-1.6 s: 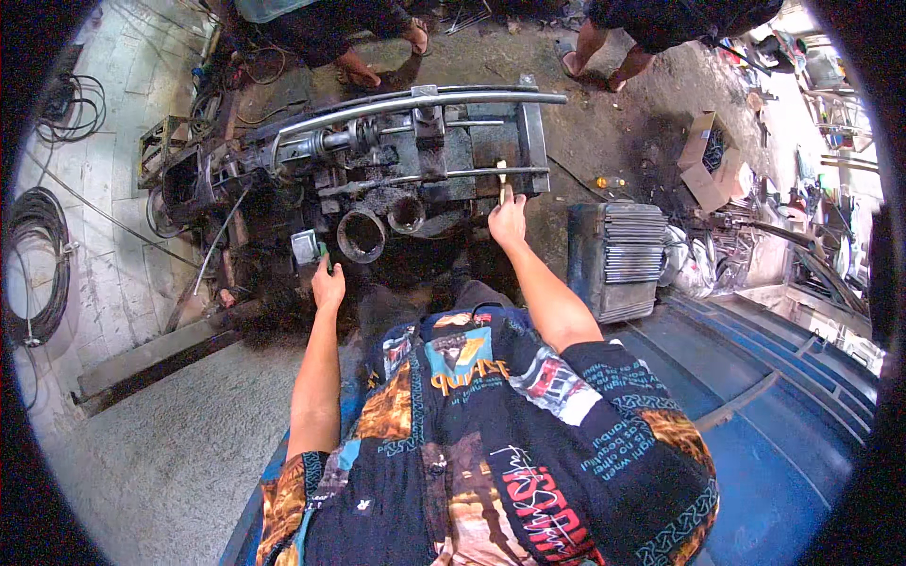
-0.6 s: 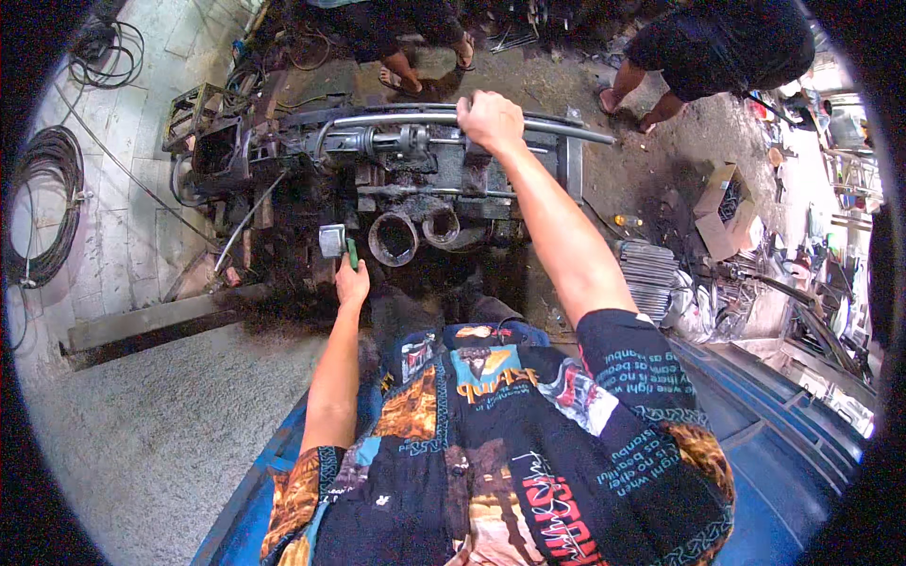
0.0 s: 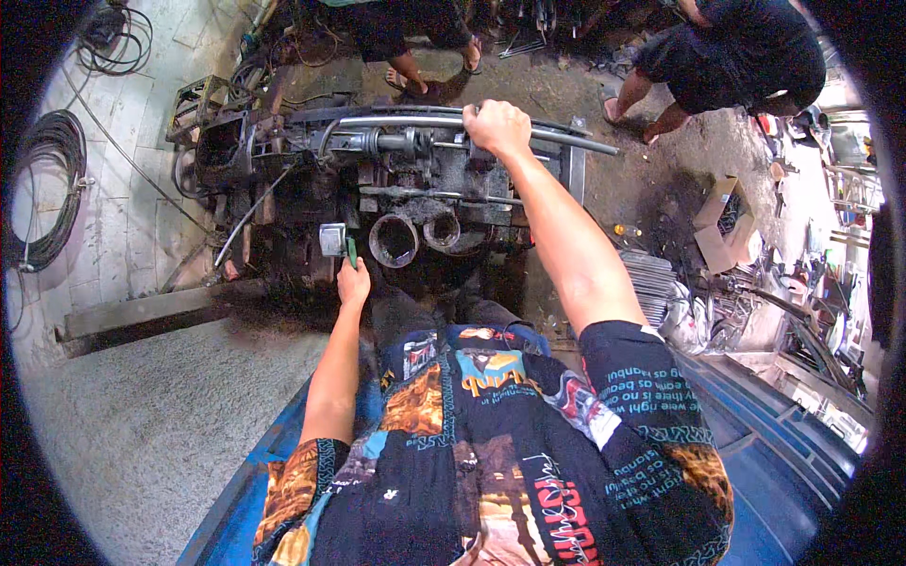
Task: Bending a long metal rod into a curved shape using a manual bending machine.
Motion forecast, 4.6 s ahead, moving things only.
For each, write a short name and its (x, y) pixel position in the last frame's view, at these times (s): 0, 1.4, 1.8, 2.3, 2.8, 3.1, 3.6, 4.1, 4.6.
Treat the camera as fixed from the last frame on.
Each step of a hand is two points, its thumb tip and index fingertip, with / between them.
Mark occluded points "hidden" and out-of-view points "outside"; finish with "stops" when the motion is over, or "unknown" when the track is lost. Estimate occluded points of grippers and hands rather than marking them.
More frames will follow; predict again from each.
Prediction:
right hand: (471, 106)/(487, 119) (477, 131)/(482, 119) (475, 130)/(482, 118) (451, 131)/(478, 120) (460, 109)/(477, 120) stops

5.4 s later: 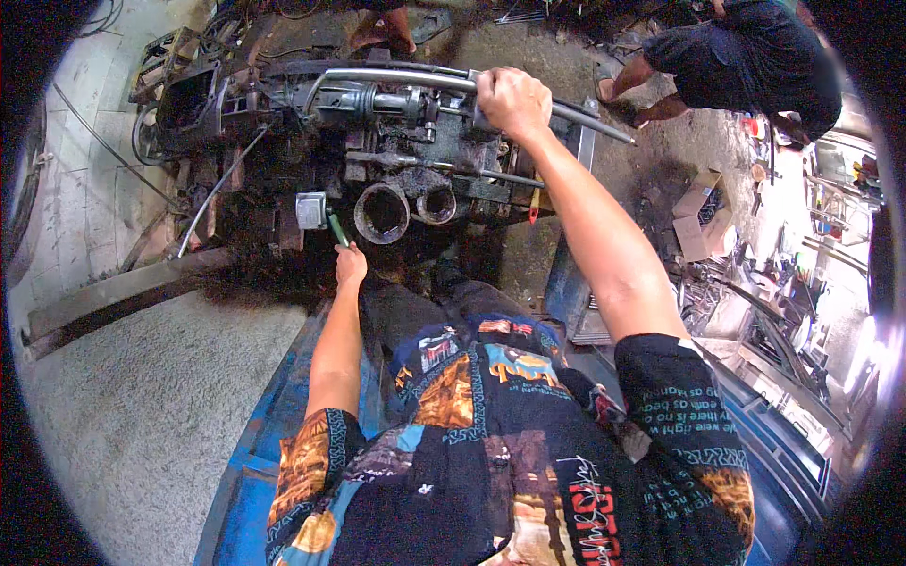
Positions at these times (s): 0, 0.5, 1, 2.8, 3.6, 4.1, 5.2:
long curved metal rod: (478, 88) (480, 80) (441, 77) stops
straight steel lever: (218, 188) (218, 188) (218, 188) (196, 173) (205, 154) (214, 157) (241, 122)
dark rag: hidden hidden hidden (212, 193) (163, 117) (155, 120) (165, 113)
left hand: (352, 241)/(341, 249) (336, 252)/(322, 251) (257, 232)/(248, 229) (207, 184)/(209, 163) (164, 117)/(152, 116) (152, 122)/(151, 111) (171, 113)/(163, 122)
right hand: (484, 74)/(494, 86) (491, 72)/(501, 77) (289, 160)/(286, 175) (197, 183)/(212, 184) (202, 162)/(218, 161) (206, 151)/(221, 153) (234, 124)/(255, 131)

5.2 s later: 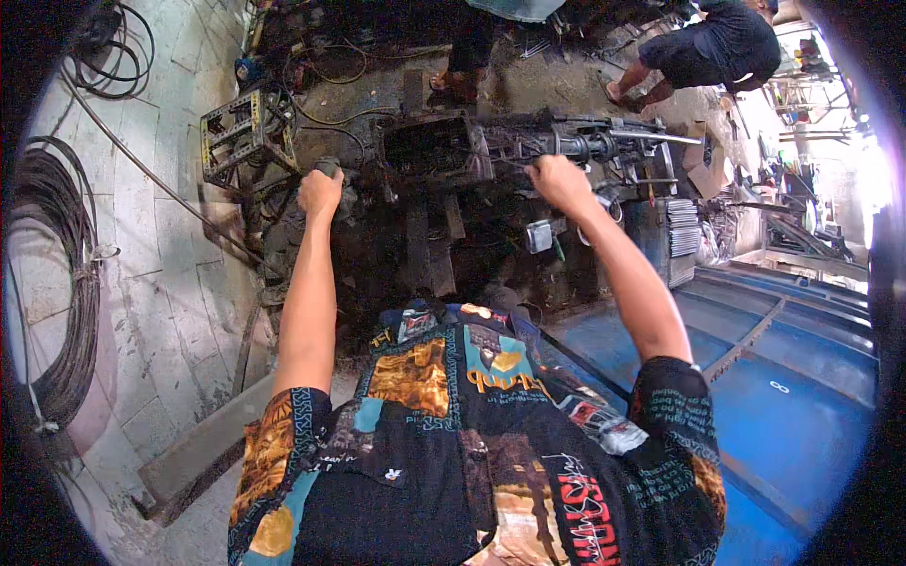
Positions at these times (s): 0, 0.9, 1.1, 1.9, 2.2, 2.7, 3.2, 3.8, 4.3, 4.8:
straight steel lever: (527, 168) (521, 146) (502, 166) (572, 223) (571, 221) (571, 206) (582, 209) stops
dark rag: (328, 173) (330, 183) (328, 178) (367, 202) (410, 233) (413, 225) (411, 225) hidden hidden hidden
metal handwheel: (326, 190) (322, 192) (324, 192) (344, 191) stops
left hand: (343, 171)/(322, 184) (336, 175)/(313, 187) (336, 175)/(312, 186) (378, 209)/(346, 205) (417, 232)/(391, 224) (421, 231)/(401, 216) (418, 229)/(396, 213) (496, 237)/(481, 218) (548, 238)/(544, 217) (582, 214)/(572, 195)
right hand: (528, 170)/(543, 175) (519, 152)/(526, 155) (507, 173)/(518, 181) (571, 241)/(567, 228) (569, 225)/(563, 215) (566, 210)/(561, 204) (557, 197)/(552, 200) (594, 206)/(593, 202) (604, 226)/(608, 214) (655, 166)/(656, 155)

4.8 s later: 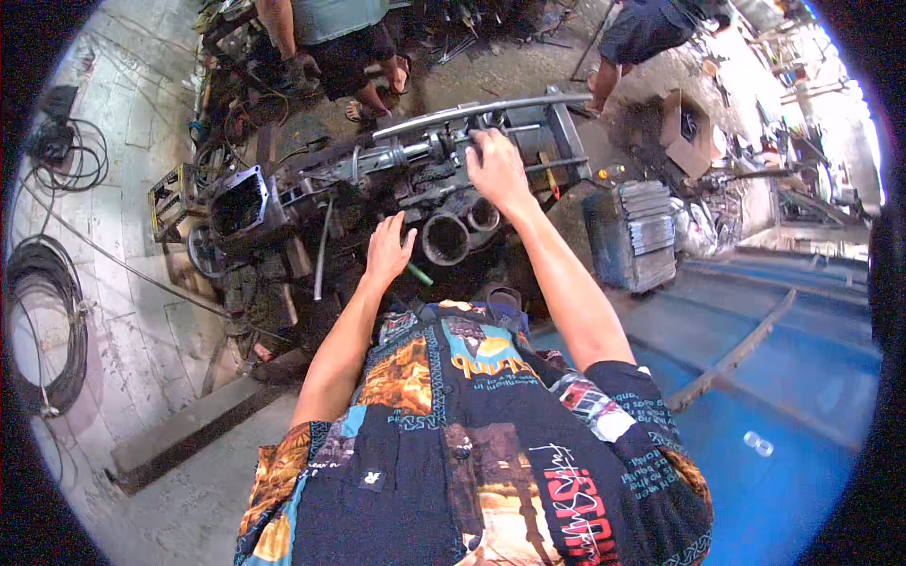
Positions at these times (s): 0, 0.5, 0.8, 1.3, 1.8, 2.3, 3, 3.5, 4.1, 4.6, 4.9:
green switch handle: (419, 273) (419, 273) (413, 272) (397, 264) stops
left hand: (413, 231)/(400, 211) (415, 242)/(402, 239) (416, 280)/(405, 286) (403, 266)/(407, 276) (408, 268)/(395, 265) stops
right hand: (471, 150)/(477, 135) (465, 128)/(464, 108) (476, 120)/(463, 107) (474, 122)/(478, 113) (474, 122)/(473, 109) (478, 119)/(477, 106) (484, 115)/(485, 108) (486, 113)/(487, 109) stops

